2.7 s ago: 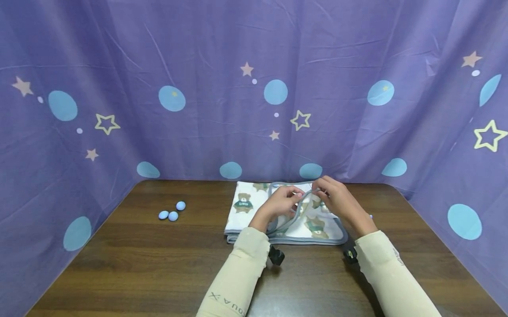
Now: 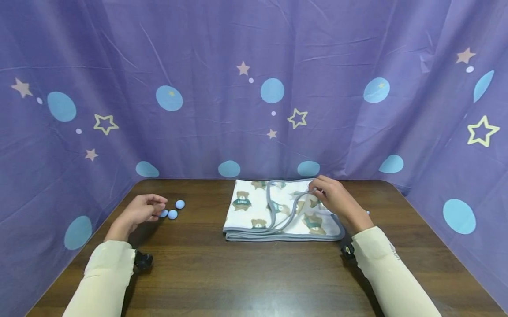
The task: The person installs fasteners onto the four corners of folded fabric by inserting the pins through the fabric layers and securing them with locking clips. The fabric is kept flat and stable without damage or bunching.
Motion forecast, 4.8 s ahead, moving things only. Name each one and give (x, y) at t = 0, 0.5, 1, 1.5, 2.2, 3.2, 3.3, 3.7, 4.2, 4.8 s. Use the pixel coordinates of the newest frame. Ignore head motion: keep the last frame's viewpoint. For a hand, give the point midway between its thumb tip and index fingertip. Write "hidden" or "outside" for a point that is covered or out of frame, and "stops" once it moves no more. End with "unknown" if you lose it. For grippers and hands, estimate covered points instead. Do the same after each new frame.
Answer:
round light blue fastener cap: (164, 213) (164, 213) (164, 213) (160, 204) (192, 195) (262, 187) (267, 187) (288, 186) (298, 184) (299, 185)
left hand: (159, 204) (157, 211) (160, 215) (157, 205) (188, 192) (257, 185) (262, 185) (283, 183) (293, 181) (294, 182)

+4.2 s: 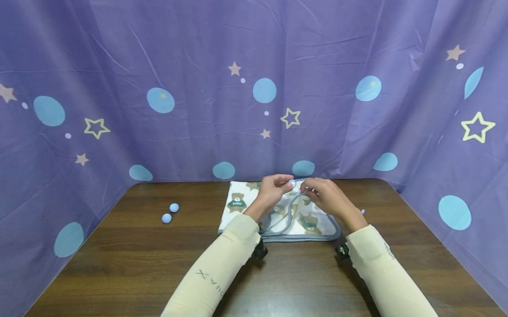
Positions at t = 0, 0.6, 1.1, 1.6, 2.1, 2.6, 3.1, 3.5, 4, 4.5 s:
left hand: (287, 181) (288, 182) (288, 182) (291, 183) (293, 186) (290, 182) (295, 202) (293, 200) (278, 189) (265, 186)
right hand: (298, 194) (297, 194) (296, 194) (298, 193) (298, 192) (297, 189) (298, 187) (300, 187) (307, 187) (316, 194)

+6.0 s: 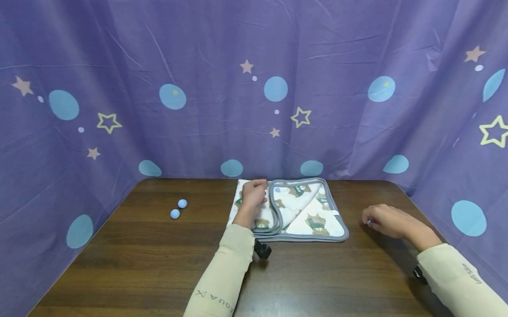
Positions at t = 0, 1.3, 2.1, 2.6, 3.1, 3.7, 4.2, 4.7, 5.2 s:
small blue fastener pin: (369, 223) (364, 212) (354, 208) (343, 204) hidden hidden hidden hidden hidden
left hand: (261, 183) (306, 234) (303, 219) (307, 204) (302, 196) (294, 190) stops
right hand: (363, 225) (355, 217) (347, 213) (335, 209) (322, 203) (313, 197) (309, 188) (306, 182) (303, 182)

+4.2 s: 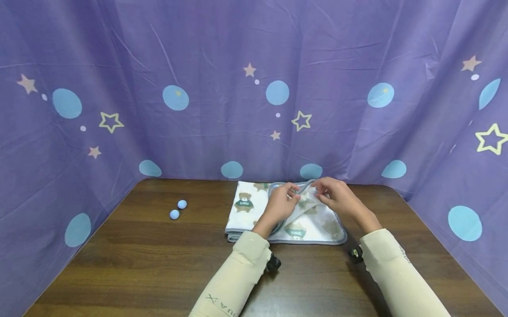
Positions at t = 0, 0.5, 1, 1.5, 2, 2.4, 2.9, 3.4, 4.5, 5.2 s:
round light blue fastener cap: (175, 214) (175, 214) (175, 214) (175, 214) (175, 214) (175, 214) (175, 214) hidden (173, 212) (169, 205)
left hand: (294, 193) (294, 193) (295, 193) (296, 194) (296, 199) (276, 190) (233, 190) (197, 195) (170, 209) (164, 207)

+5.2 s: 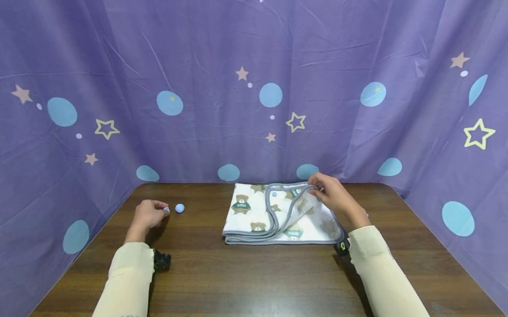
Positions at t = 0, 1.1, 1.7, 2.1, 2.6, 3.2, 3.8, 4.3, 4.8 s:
round light blue fastener cap: (166, 209) (224, 183) (259, 178) (274, 176) (287, 179) (296, 182) (300, 184) stops
left hand: (162, 210) (219, 182) (254, 176) (271, 176) (282, 179) (291, 181) (296, 183) (297, 186) (294, 180)

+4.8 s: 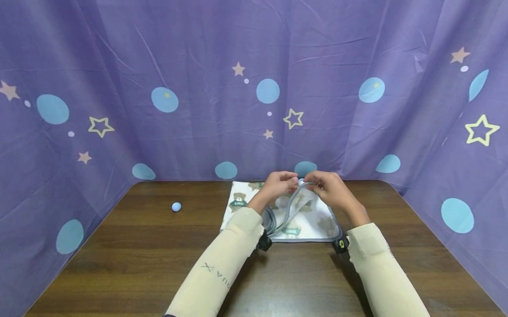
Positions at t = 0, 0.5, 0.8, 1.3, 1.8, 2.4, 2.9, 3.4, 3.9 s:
left hand: (292, 178) (297, 199) (293, 199) (293, 193) (279, 186) (265, 186) (259, 189) stops
right hand: (300, 185) (300, 186) (300, 186) (307, 184) (318, 184) (337, 193) (353, 204) (359, 211) (359, 217)

